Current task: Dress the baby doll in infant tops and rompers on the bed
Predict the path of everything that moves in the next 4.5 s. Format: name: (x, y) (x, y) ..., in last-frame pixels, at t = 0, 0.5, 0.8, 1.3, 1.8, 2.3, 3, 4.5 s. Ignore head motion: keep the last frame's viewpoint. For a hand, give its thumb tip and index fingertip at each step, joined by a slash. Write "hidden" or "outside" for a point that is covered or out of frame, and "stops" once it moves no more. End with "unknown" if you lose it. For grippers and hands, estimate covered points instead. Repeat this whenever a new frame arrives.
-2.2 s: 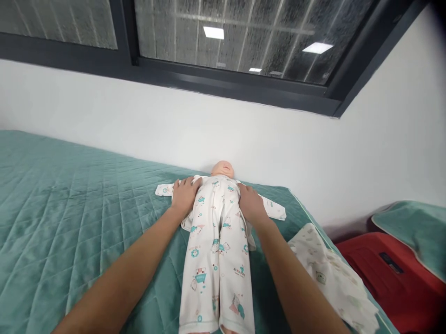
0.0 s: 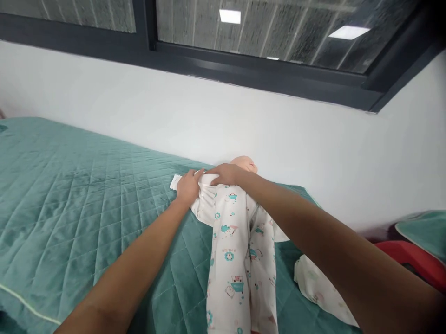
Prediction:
baby doll with white cloth body: (238, 187) (245, 188) (236, 190) (239, 191) (239, 187) (239, 187) (232, 183) (215, 182)
white printed infant top: (206, 202) (208, 206) (205, 206) (207, 205) (286, 226) (288, 223) (297, 225) (288, 223)
left hand: (195, 181)/(203, 170) (190, 184)/(196, 177) (196, 183)/(201, 172) (193, 184)/(198, 175) (195, 184)/(197, 175) (199, 188)/(201, 176) (269, 200)/(266, 192) (273, 198)/(268, 196)
right hand: (213, 183)/(206, 173) (221, 179)/(214, 170) (209, 185)/(204, 176) (235, 174)/(230, 174) (269, 194)/(262, 186) (275, 194)/(271, 190) (276, 194)/(270, 190) (281, 198)/(273, 193)

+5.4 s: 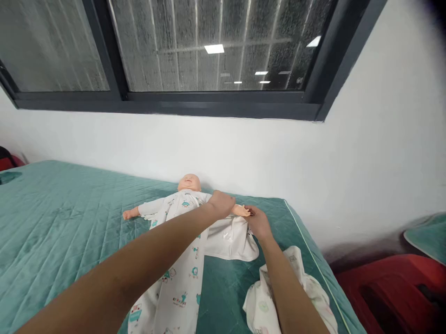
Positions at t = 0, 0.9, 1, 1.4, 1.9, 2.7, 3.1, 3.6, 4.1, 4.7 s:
baby doll with white cloth body: (184, 200) (197, 198) stops
white printed infant pants: (176, 269) (176, 269) (176, 269) (176, 269) (176, 269) (169, 234) (177, 236) (171, 236) (168, 236) (166, 238)
left hand: (228, 210)/(229, 205) (173, 208)/(175, 205) (174, 205)/(175, 205) (179, 194)/(183, 194) (179, 196)/(182, 194) (173, 197)/(171, 197) (172, 199)/(168, 197) (174, 197)/(163, 194) (176, 196)/(180, 194) (179, 203)/(178, 199)
right hand: (244, 213)/(240, 209) (239, 207)/(247, 199) (242, 205)/(251, 200) (249, 207)/(251, 203) (205, 198)/(209, 196) unknown

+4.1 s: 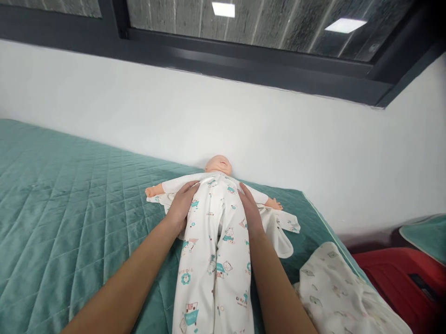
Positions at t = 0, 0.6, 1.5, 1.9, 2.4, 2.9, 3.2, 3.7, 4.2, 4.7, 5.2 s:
white printed infant pants: (216, 241) (215, 244) (215, 253) (214, 257) (213, 266) (215, 268) (216, 275) (210, 279) (211, 274) (211, 273) (211, 284)
left hand: (202, 183)/(202, 180) (210, 192)/(201, 186) (209, 193)/(202, 191) (209, 194)/(205, 191) (206, 196)/(198, 198) (194, 208)/(190, 211) (192, 219)/(189, 221) (189, 216)/(190, 216) (191, 209)/(192, 208) (186, 210)/(190, 204) (177, 233)/(182, 228)
right hand: (238, 189)/(241, 183) (230, 192)/(234, 186) (230, 194)/(232, 199) (232, 195)/(239, 199) (239, 202)/(244, 210) (242, 203)/(249, 214) (242, 204)/(245, 210) (246, 236)/(246, 239) (241, 230)/(240, 230) (233, 237)/(246, 244) (241, 237)/(246, 246)

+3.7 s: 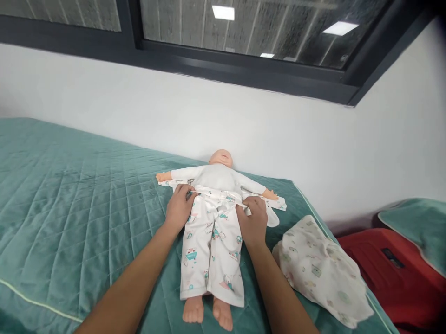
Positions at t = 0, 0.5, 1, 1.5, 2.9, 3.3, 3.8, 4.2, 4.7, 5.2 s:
white printed infant pants: (213, 238) (214, 235) (214, 235) (214, 242) (212, 254) (213, 239) (214, 238) (211, 243) (203, 249) (205, 262)
left hand: (196, 193)/(196, 193) (197, 187)/(198, 187) (193, 188)/(197, 184) (187, 203)/(191, 200) (188, 222)/(191, 224) (192, 208)/(197, 205) (190, 218)/(190, 216) (197, 235)/(194, 225) (191, 238)/(189, 239) (199, 296)/(195, 257)
right hand: (241, 205)/(241, 208) (238, 202)/(237, 205) (231, 208)/(241, 213) (237, 207)/(241, 214) (235, 232)/(241, 239) (227, 235)/(233, 226) (222, 229)/(232, 218) (225, 230)/(228, 234) (201, 297)/(219, 258) (207, 283)/(219, 263)

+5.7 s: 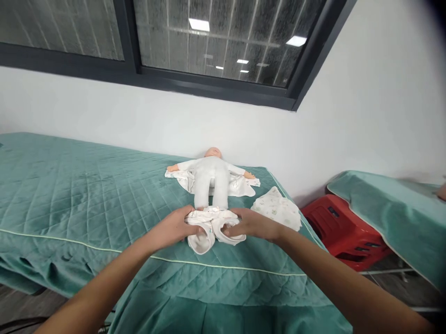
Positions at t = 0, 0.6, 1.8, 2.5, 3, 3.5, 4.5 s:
baby doll with white cloth body: (212, 173) (212, 173) (212, 173) (212, 173) (209, 172) (211, 169) (146, 156)
white printed infant pants: (213, 226) (212, 234) (225, 200) (195, 191) (176, 233) (178, 240) (178, 240)
left hand: (204, 228)/(200, 222) (188, 245)/(188, 231) (209, 143)/(175, 158) (201, 187)/(194, 169) (182, 190)/(181, 178) (209, 169)/(207, 174) (129, 159)/(131, 167)
right hand: (225, 232)/(221, 224) (244, 212)/(249, 218) (314, 145)/(302, 170) (203, 139)/(210, 138) (213, 157)/(220, 151) (213, 152)/(223, 153) (173, 149)/(179, 150)

